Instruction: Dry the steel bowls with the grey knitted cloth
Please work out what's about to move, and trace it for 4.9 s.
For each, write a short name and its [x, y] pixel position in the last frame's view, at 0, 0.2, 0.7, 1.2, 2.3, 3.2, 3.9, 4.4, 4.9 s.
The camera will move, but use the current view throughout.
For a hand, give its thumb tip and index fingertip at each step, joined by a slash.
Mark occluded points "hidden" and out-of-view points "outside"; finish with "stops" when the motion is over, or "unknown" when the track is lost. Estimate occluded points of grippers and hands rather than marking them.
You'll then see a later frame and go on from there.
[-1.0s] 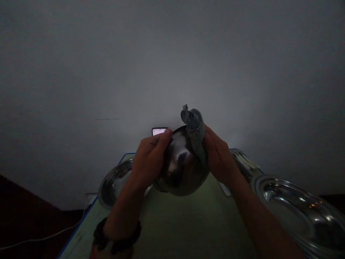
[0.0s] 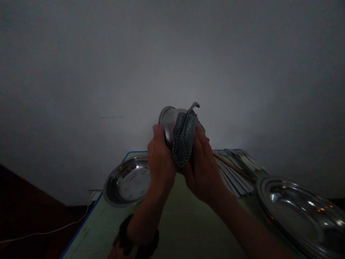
steel bowl: [174, 129] [189, 155] [185, 153] [170, 140] [197, 174] [185, 140] [185, 119] [196, 120] [195, 137]
grey knitted cloth: [185, 135] [191, 137] [213, 130] [194, 134] [208, 141] [223, 136] [213, 142] [199, 133] [196, 131]
left hand: [159, 124]/[178, 138] [184, 129]/[192, 153] [158, 124]/[163, 139] [145, 131]/[155, 127] [204, 146]/[199, 173] [144, 121]/[159, 130] [161, 139]/[174, 123] [187, 136]/[203, 137] [203, 140]/[208, 160]
right hand: [183, 158]/[189, 127] [192, 153]/[188, 128] [215, 133]/[201, 129] [189, 155]/[196, 126] [210, 141]/[201, 130] [222, 129]/[209, 127] [208, 148]/[222, 131] [196, 147]/[211, 120] [203, 140]/[195, 123]

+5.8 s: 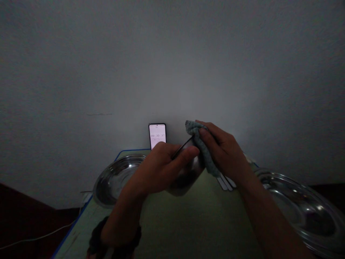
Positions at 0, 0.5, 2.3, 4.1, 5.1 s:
steel bowl: [186, 169] [177, 134] [171, 136] [179, 128] [188, 134]
grey knitted cloth: [202, 144] [216, 141] [184, 143] [217, 138] [220, 125]
left hand: [197, 151]/[185, 174] [136, 119]/[155, 119] [148, 125]/[161, 129] [194, 150]/[180, 159] [176, 141]/[175, 137]
right hand: [200, 131]/[189, 125] [216, 130]/[208, 116] [180, 154]/[176, 131] [226, 122]/[209, 124] [221, 130]/[230, 100]

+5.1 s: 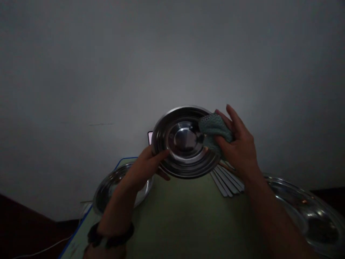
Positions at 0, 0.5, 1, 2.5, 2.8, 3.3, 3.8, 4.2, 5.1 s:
steel bowl: [185, 142] [191, 128] [180, 165] [183, 131] [191, 153] [186, 140] [183, 150] [185, 170] [178, 130]
grey knitted cloth: [215, 132] [208, 138] [210, 132] [205, 139] [211, 138] [214, 133] [206, 139] [195, 148] [192, 146]
left hand: [174, 149]/[173, 145] [185, 145]/[175, 136] [164, 154]/[166, 153] [172, 143]/[163, 128] [177, 148]/[168, 135] [171, 143]/[171, 152] [170, 144]/[163, 135] [169, 162]/[176, 152] [170, 146]/[165, 139]
right hand: [216, 137]/[223, 108] [204, 137]/[205, 133] [206, 137]/[207, 122] [202, 137]/[201, 134] [212, 142]/[202, 133] [206, 133]/[206, 133] [203, 141]/[200, 137] [201, 151]/[189, 144] [188, 146]/[184, 146]

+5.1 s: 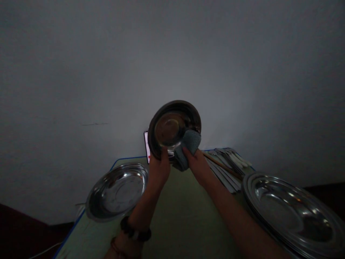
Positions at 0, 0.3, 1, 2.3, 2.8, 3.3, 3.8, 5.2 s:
steel bowl: [174, 130] [162, 135] [212, 169] [223, 199] [230, 207] hidden hidden hidden
grey knitted cloth: [188, 146] [185, 163] hidden [183, 175] [183, 175] [183, 175] [183, 175] [188, 217]
stack of steel bowls: [291, 212] [291, 212] [291, 212] [303, 207] [246, 178] [308, 221] [303, 213] [280, 214]
wide steel bowl: [119, 191] [119, 191] [119, 191] [119, 191] [119, 191] [119, 191] [119, 191] [127, 195]
left hand: [166, 146]/[161, 139] [149, 142]/[145, 133] [200, 172]/[198, 165] [206, 167]/[212, 175] [197, 158]/[207, 165] [255, 205]/[251, 206] [253, 199]/[248, 196] [114, 177]/[112, 181]
right hand: [184, 146]/[180, 146] [187, 167]/[187, 162] [260, 175]/[262, 164] [288, 184]/[275, 173] [249, 156]/[241, 147] unknown

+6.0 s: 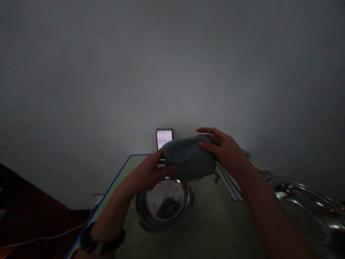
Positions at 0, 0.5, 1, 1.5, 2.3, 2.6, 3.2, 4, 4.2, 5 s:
grey knitted cloth: [190, 158] [174, 169] [176, 165] [179, 158] [182, 156] [174, 151] [177, 153] [174, 177] [172, 161] [203, 143]
left hand: [176, 168]/[178, 154] [172, 148]/[176, 151] [175, 150]/[176, 154] [159, 158]/[156, 160] [147, 150]/[146, 147] [139, 139]/[138, 139] [151, 142]/[146, 149] [174, 154]/[171, 154] [175, 157]/[170, 152] [154, 176]/[152, 173]
right hand: [198, 144]/[195, 133] [178, 181]/[180, 160] [185, 165]/[183, 166] [207, 134]/[205, 134] [211, 134]/[206, 134] [207, 142]/[205, 137] [202, 141]/[208, 132] [178, 161]/[177, 156] [184, 161]/[171, 158] [198, 143]/[201, 140]

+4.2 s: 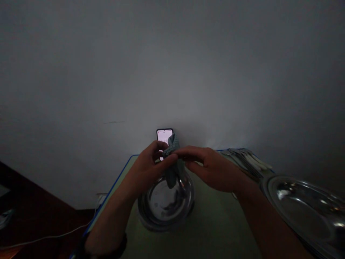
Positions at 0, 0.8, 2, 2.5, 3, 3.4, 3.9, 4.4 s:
grey knitted cloth: [174, 162] [206, 142] [195, 148] [187, 151] [193, 144] [185, 158] [201, 148] [201, 144]
wide steel bowl: [166, 200] [167, 199] [170, 177] [163, 140] [175, 178] [172, 182] [173, 143] [177, 163]
left hand: [176, 157]/[171, 151] [156, 175]/[154, 172] [168, 160]/[178, 145] [142, 143]/[127, 125] [164, 157]/[174, 150] [170, 165]/[177, 155] [150, 136]/[148, 126] [160, 149]/[162, 140]
right hand: [186, 161]/[173, 158] [200, 143]/[202, 140] [198, 148]/[190, 140] [183, 144]/[184, 141] [192, 152]/[188, 148] [188, 158]/[180, 156] [197, 138]/[195, 135] [197, 147]/[193, 141]

